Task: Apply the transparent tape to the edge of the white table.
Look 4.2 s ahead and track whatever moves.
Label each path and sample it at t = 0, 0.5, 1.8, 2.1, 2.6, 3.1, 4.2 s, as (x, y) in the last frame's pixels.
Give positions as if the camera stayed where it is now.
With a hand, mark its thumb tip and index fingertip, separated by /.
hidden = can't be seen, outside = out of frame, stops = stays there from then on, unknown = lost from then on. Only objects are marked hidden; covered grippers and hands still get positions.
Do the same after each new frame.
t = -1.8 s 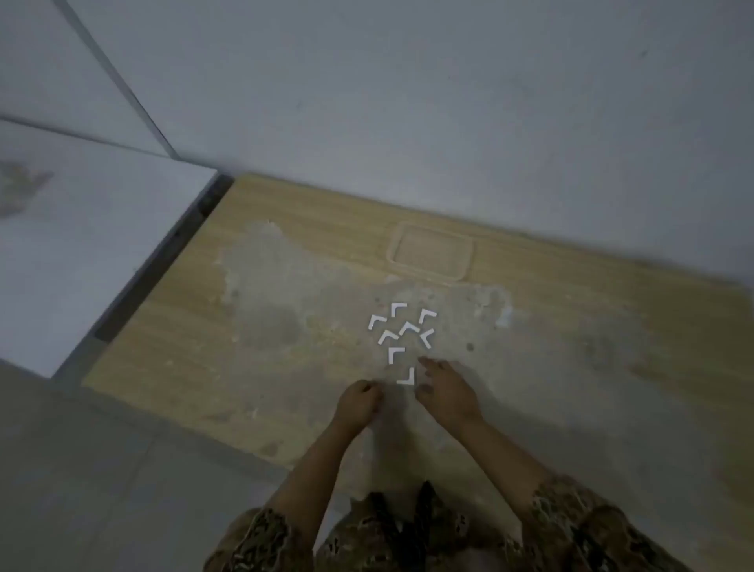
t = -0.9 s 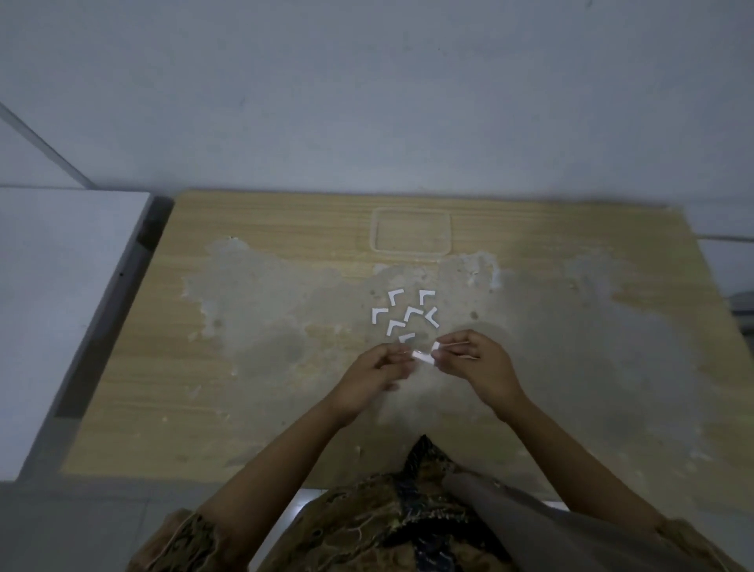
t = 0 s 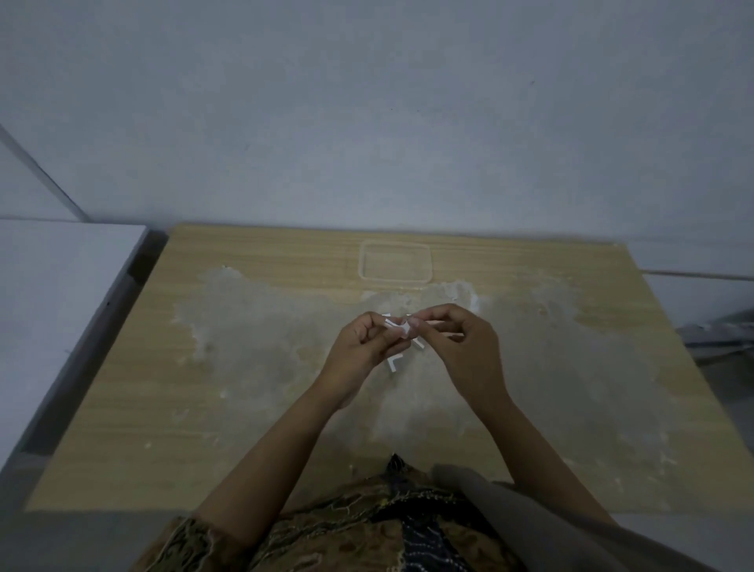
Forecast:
transparent L-shaped corner tape: (401, 328) (398, 331) (390, 333) (382, 337) (349, 438) outside outside
white L-shaped backing paper: (401, 328) (415, 324) (407, 401) (407, 401) (407, 401) (407, 401) hidden
left hand: (401, 331)/(402, 333) (385, 331)/(389, 331) (377, 334)/(384, 322) (367, 338)/(373, 325) (330, 458)/(337, 427) outside outside
right hand: (415, 321)/(415, 319) (433, 324)/(426, 323) (406, 324)/(393, 325) (395, 331)/(385, 326) (369, 438)/(355, 420) outside outside

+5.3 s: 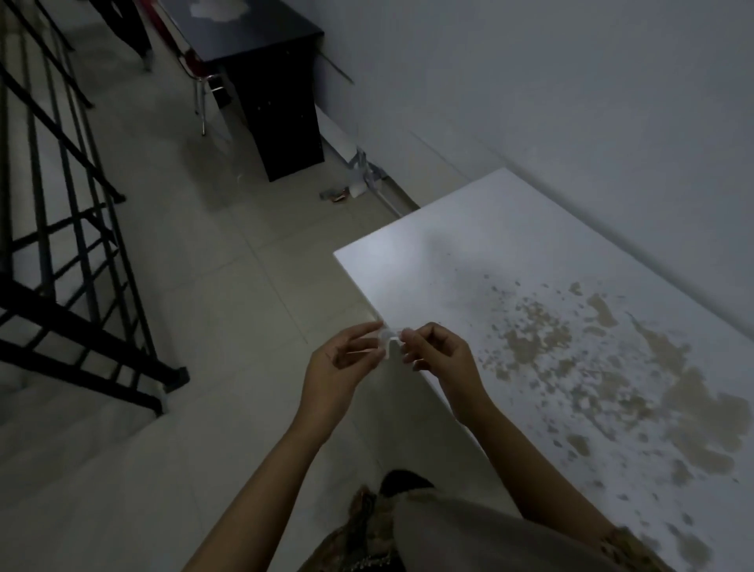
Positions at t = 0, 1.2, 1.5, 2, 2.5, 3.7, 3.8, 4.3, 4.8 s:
transparent L-shaped corner tape: (394, 343) (319, 100) (335, 86) (418, 109) (476, 127) (504, 165) stops
left hand: (384, 352)/(383, 323) (304, 93)/(314, 97) (324, 83)/(333, 85) (414, 104)/(420, 108) (476, 124)/(478, 130) (501, 165)/(502, 161) (501, 166)/(501, 163) (502, 166)/(501, 164) (507, 168)/(499, 175)
right hand: (406, 336)/(404, 347) (339, 98)/(327, 108) (334, 91)/(337, 97) (415, 114)/(416, 117) (473, 129)/(474, 135) (498, 162)/(496, 167) (499, 162)/(497, 167) (499, 162)/(496, 166) (501, 159)/(499, 160)

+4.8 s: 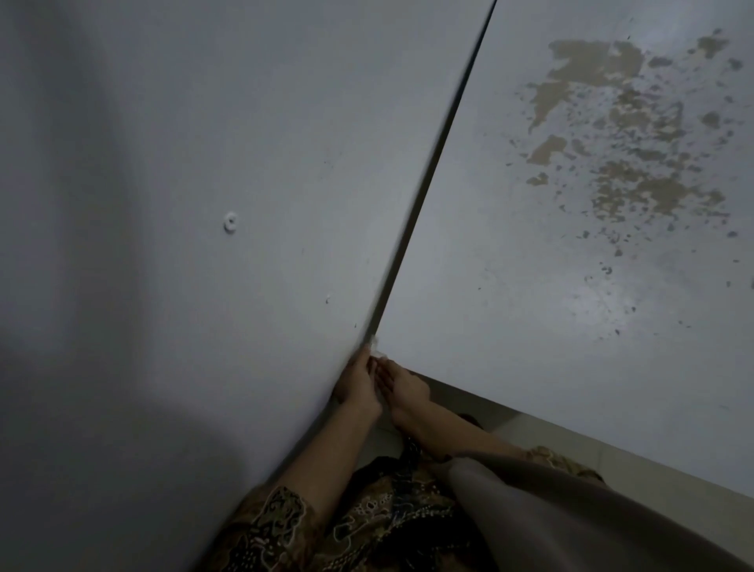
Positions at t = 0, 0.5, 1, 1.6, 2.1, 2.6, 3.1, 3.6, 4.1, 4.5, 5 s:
left hand: (376, 344)/(378, 355) (380, 339)/(385, 350) (381, 339)/(389, 351) (369, 350)/(379, 355) (370, 346)/(380, 345) (376, 341)/(382, 341) (377, 338)/(385, 346) (379, 336)/(389, 343) (377, 337)/(388, 342) (370, 345)/(377, 340) (378, 353)/(381, 347)
right hand: (373, 360)/(372, 365) (380, 365)/(374, 367) (373, 364)/(372, 368) (377, 364)/(375, 367) (380, 361)/(379, 366) (381, 363)/(383, 364) (380, 361)/(381, 365) (382, 359)/(384, 363) (381, 361)/(386, 368) (384, 383)/(385, 395) (369, 336)/(376, 317)

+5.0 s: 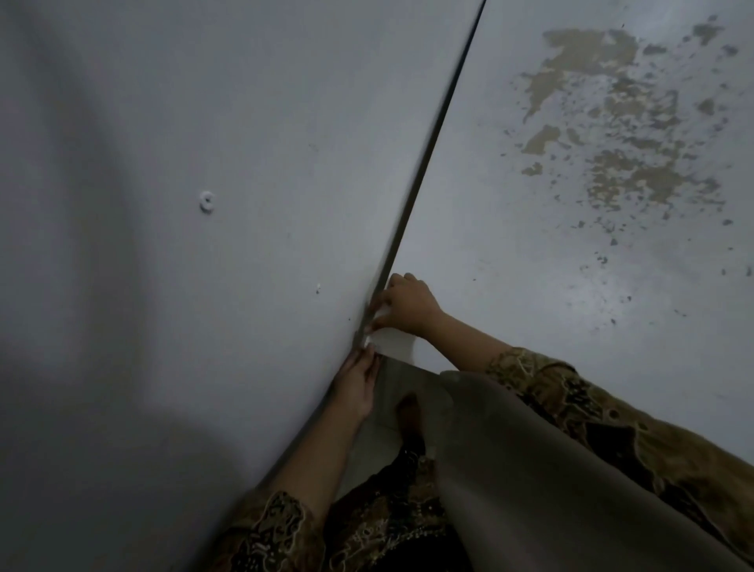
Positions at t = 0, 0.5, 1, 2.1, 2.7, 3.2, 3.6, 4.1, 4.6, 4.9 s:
left hand: (374, 346)/(377, 340) (373, 345)/(374, 356) (372, 344)/(378, 341) (377, 328)/(388, 335) (374, 323)/(387, 332) (364, 343)/(377, 339) (372, 337)/(376, 332) (377, 332)/(382, 338) (375, 331)/(383, 335) (373, 327)/(386, 333)
right hand: (364, 329)/(371, 310) (368, 322)/(377, 310) (386, 319)/(387, 320) (379, 350)/(380, 359) stops

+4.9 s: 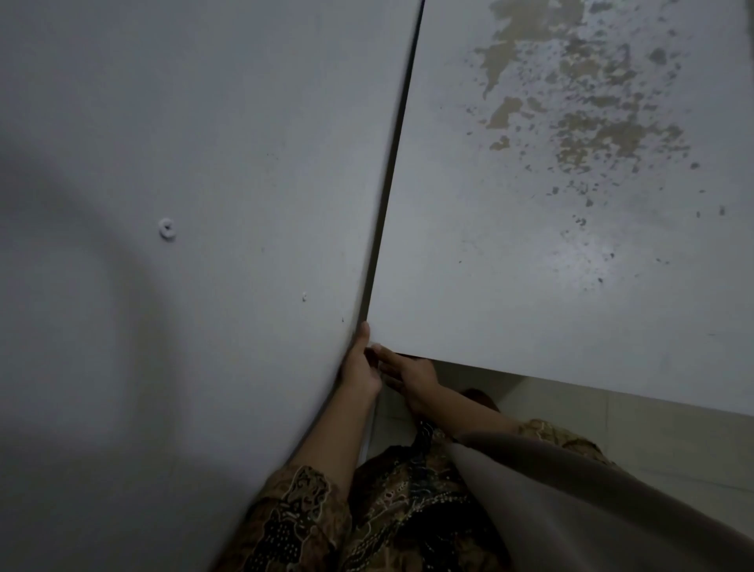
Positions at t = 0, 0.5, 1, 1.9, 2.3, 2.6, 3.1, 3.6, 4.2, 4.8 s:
right hand: (373, 348)/(380, 352) (375, 345)/(383, 353) (375, 346)/(383, 352) (377, 347)/(385, 350) (376, 348)/(383, 351) (375, 346)/(383, 350) (376, 346)/(384, 346) (376, 346)/(383, 348) (378, 349)/(387, 352) (421, 368)/(409, 369)

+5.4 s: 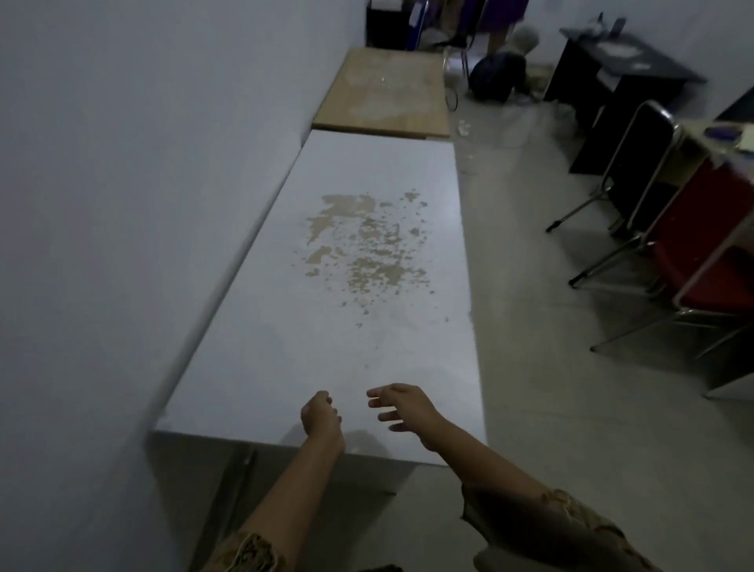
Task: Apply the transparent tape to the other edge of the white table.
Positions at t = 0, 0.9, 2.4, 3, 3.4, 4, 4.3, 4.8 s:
left hand: (323, 396)/(331, 400) (484, 250)/(484, 255) (467, 96)/(468, 99) (447, 78)/(448, 82) (425, 80)/(426, 81) (409, 83)/(411, 82) (410, 83)/(411, 80) (409, 73)/(408, 72)
right hand: (380, 390)/(368, 394) (532, 255)/(520, 258) (493, 92)/(487, 96) (470, 75)/(466, 80) (447, 72)/(445, 76) (419, 75)/(416, 78) (408, 77)/(399, 79) (407, 77)/(405, 77)

